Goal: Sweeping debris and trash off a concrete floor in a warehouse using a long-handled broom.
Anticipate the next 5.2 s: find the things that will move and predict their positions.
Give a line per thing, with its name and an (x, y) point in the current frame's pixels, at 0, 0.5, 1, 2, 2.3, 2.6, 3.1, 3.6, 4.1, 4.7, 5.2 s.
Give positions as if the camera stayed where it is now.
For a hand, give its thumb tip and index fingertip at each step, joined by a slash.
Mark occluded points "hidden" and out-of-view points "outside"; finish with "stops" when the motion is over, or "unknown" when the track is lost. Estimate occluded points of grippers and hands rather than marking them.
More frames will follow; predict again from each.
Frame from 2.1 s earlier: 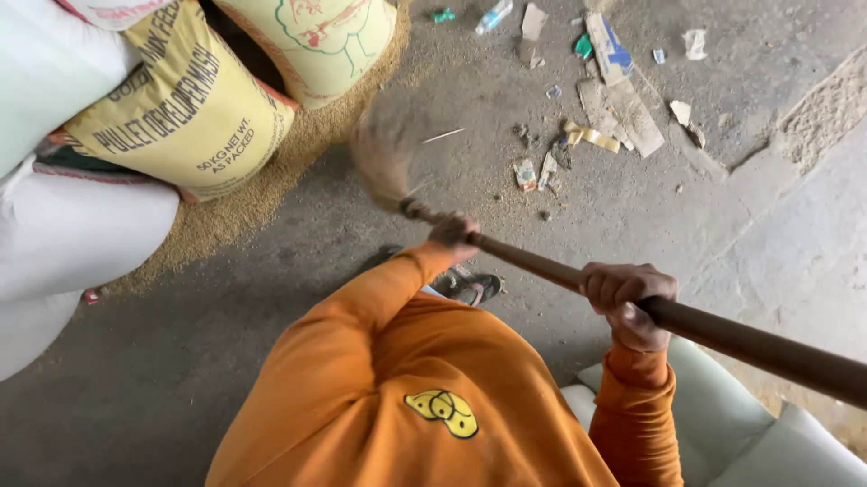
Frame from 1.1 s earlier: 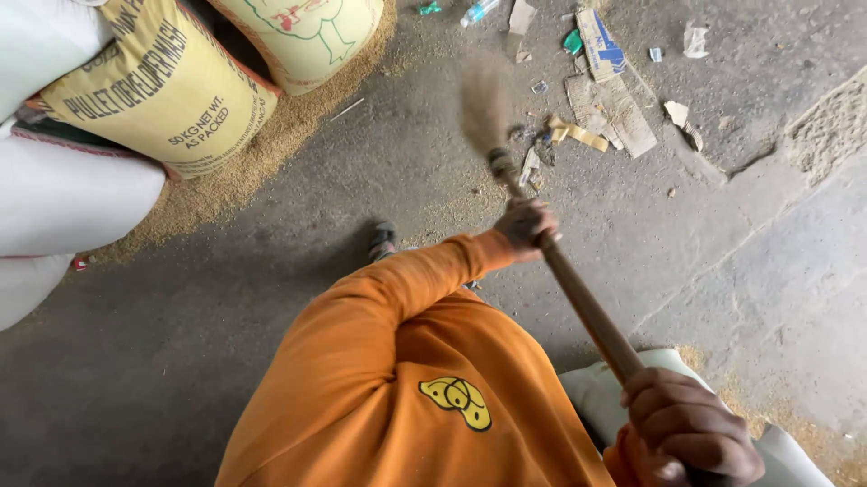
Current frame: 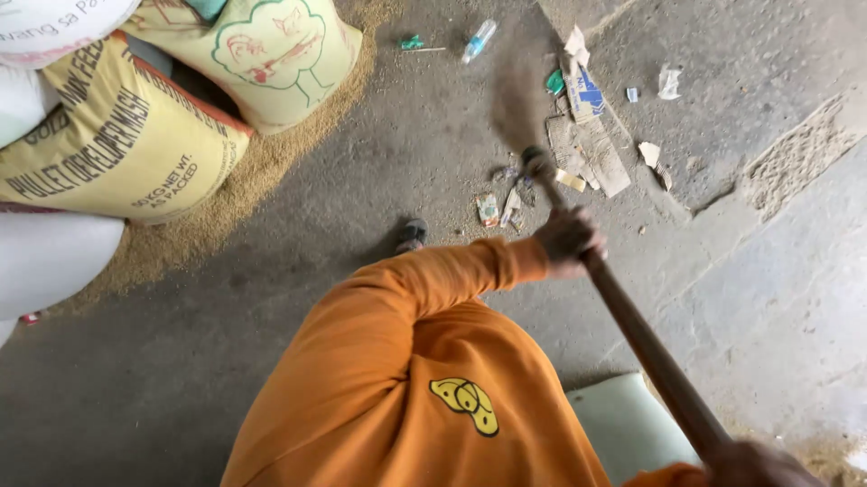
long-handled broom: (596, 271) (559, 243) (685, 190) (779, 178) (667, 162) (666, 158) (777, 118) (617, 166) (718, 181) (684, 45) outside
small plastic bottle with blue label: (478, 41) (478, 41) (478, 41) outside outside stops
twisted green wrapper: (412, 43) (412, 43) (412, 43) (412, 43) (412, 43) (412, 43) outside (820, 18) stops
thin white stick: (424, 50) (424, 50) (424, 50) outside (786, 37) stops
left hand: (600, 259)/(586, 258) (539, 247)/(540, 245) (661, 191)/(663, 179) (740, 172)/(748, 163) (599, 165)/(594, 163) (602, 162)/(600, 161) (707, 131)/(703, 129) (552, 181)/(547, 180) (663, 190)/(658, 188) (637, 82)/(639, 72) (568, 20)/(564, 18)
right hand: (753, 479)/(740, 472) (700, 327)/(691, 341) outside outside outside (859, 203)/(842, 221) outside outside/(865, 174) outside (820, 59)/(803, 69) outside

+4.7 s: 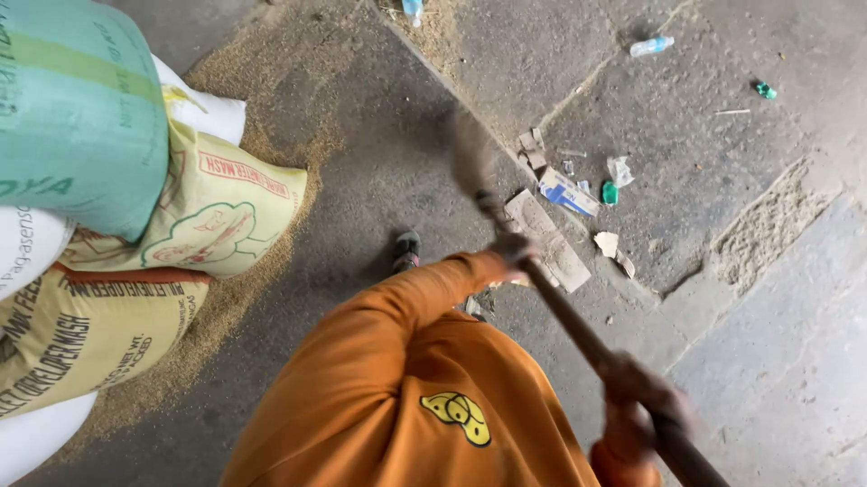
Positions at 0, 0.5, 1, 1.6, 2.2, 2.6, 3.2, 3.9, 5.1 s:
long-handled broom: (540, 281) (462, 229) (588, 237) (463, 173) (441, 108) (439, 22) (375, 21) (329, 26) (439, 149)
left hand: (529, 269)/(528, 262) (448, 229)/(445, 226) (580, 232)/(580, 231) (436, 179)/(428, 177) (435, 130)/(433, 131) (449, 59)/(440, 63) (393, 65)/(384, 68) (347, 66)/(341, 72) (431, 181)/(425, 180)
right hand: (607, 401)/(603, 393) (657, 306)/(636, 320) (634, 340)/(653, 351) (634, 170)/(618, 177) (518, 88)/(523, 105) outside/(591, 23) outside outside (596, 155)/(573, 185)

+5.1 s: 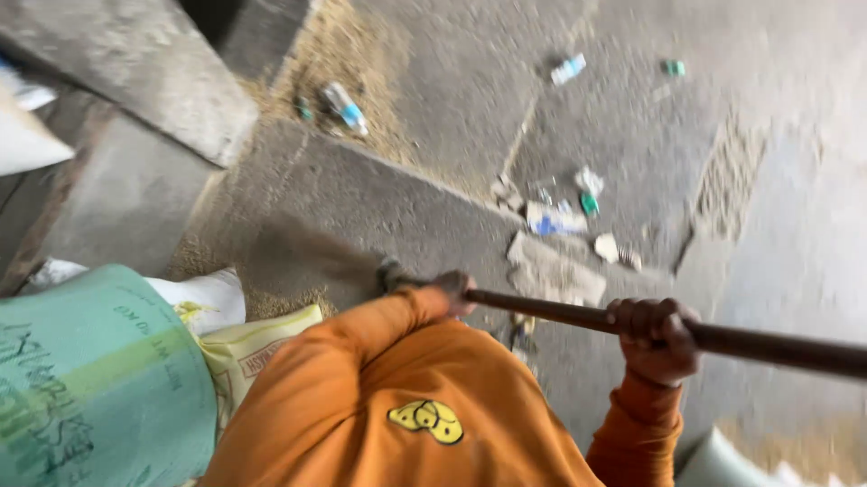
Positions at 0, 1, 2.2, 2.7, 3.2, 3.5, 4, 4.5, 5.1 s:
long-handled broom: (493, 299) outside outside outside outside outside outside outside outside
yellow sachet: hidden hidden hidden hidden outside (600, 451) stops
left hand: (474, 304)/(467, 303) outside outside (398, 467)/(400, 464) outside outside outside outside outside
right hand: (689, 325)/(670, 343) outside outside outside outside outside outside outside outside

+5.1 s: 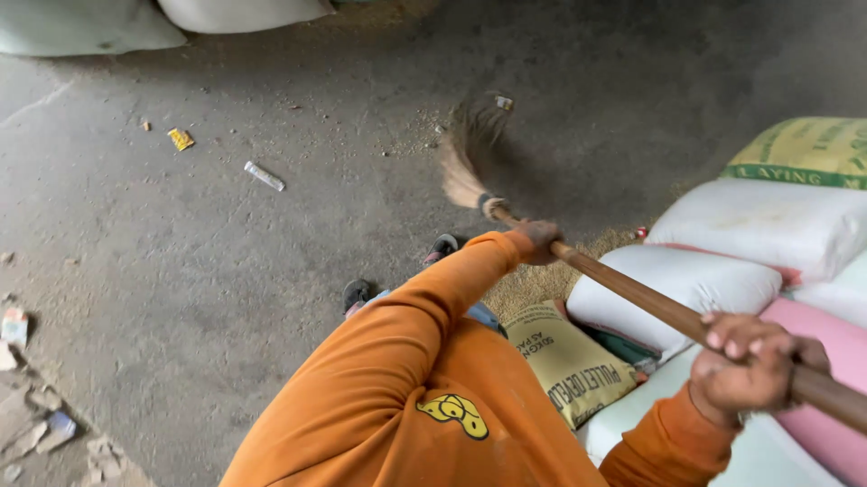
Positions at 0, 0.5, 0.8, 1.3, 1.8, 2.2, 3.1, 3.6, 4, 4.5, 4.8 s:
long-handled broom: (573, 257) (428, 231) (565, 212) (654, 210) (440, 184) (533, 154) (97, 175) (136, 24) (94, 24) outside outside
yellow sachet: (180, 138) (180, 138) (180, 138) (180, 138) (180, 138) (180, 138) outside hidden hidden hidden hidden
narrow silvery wrapper: (264, 176) (108, 286) outside stops
small yellow and silver wrapper: (503, 103) (542, 93) (542, 93) (549, 87) (231, 190) outside stops
left hand: (559, 255)/(558, 253) (397, 240)/(394, 239) (535, 214)/(532, 214) (622, 210)/(621, 203) (415, 192)/(408, 189) (517, 164)/(515, 162) (150, 192)/(149, 195) (222, 51)/(215, 47) (173, 81)/(173, 81) (72, 1)/(63, 2) (91, 37)/(83, 28)
right hand: (778, 342)/(778, 346) (588, 182)/(583, 203) (847, 255)/(826, 269) (840, 260)/(842, 267) (580, 144)/(578, 159) (693, 167)/(751, 142) (72, 52)/(99, 68) outside outside outside outside

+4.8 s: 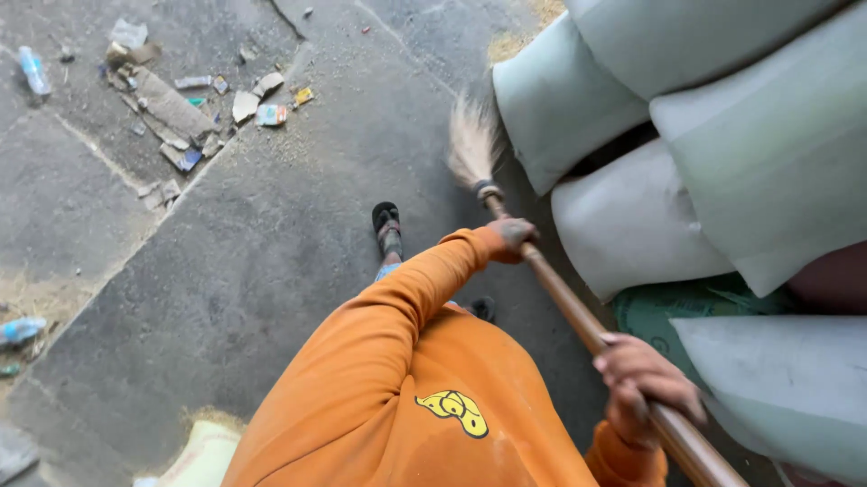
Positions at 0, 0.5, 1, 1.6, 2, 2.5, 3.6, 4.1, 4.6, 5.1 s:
long-handled broom: (539, 264) (375, 133) (462, 109) (341, 50) outside outside outside outside outside outside
torn pale cardboard scrap: (245, 104) (245, 104) (245, 104) outside (221, 88) stops
left hand: (524, 256)/(529, 248) (370, 149)/(372, 143) (479, 143)/(486, 130) (348, 87)/(352, 83) (425, 29)/(423, 29) outside outside outside outside outside
right hand: (631, 390)/(636, 383) (477, 149)/(473, 159) (451, 74)/(454, 105) outside/(406, 10) outside outside outside outside outside outside

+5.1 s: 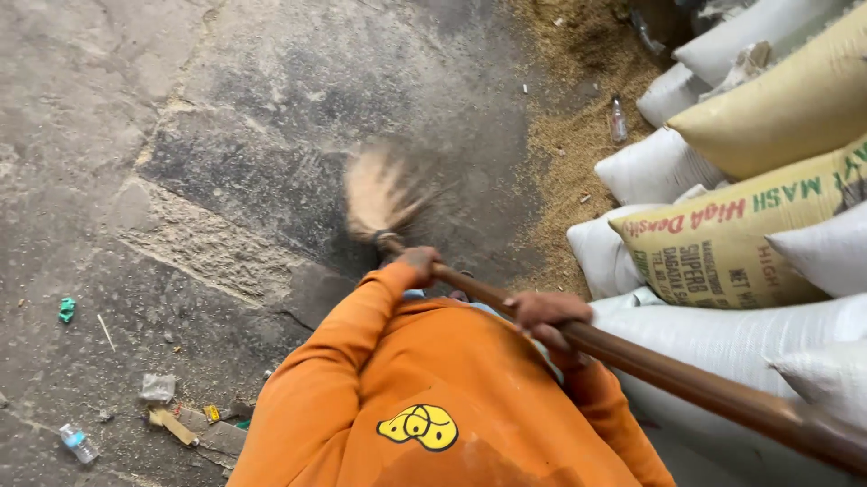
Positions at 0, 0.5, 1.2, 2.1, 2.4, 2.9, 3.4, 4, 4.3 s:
long-handled broom: (454, 279) (400, 248) (586, 212) (381, 90) (486, 42) outside outside outside outside
left hand: (439, 277)/(440, 271) (393, 247)/(387, 251) (564, 212)/(568, 203) (380, 127)/(378, 124) (499, 83)/(504, 77) (393, 50)/(395, 40) (256, 63)/(246, 63) outside (200, 71)/(195, 73)
right hand: (542, 329)/(540, 329) (512, 263)/(516, 282) (689, 305)/(681, 313) (466, 46)/(463, 58) (513, 14)/(507, 41) outside outside outside outside

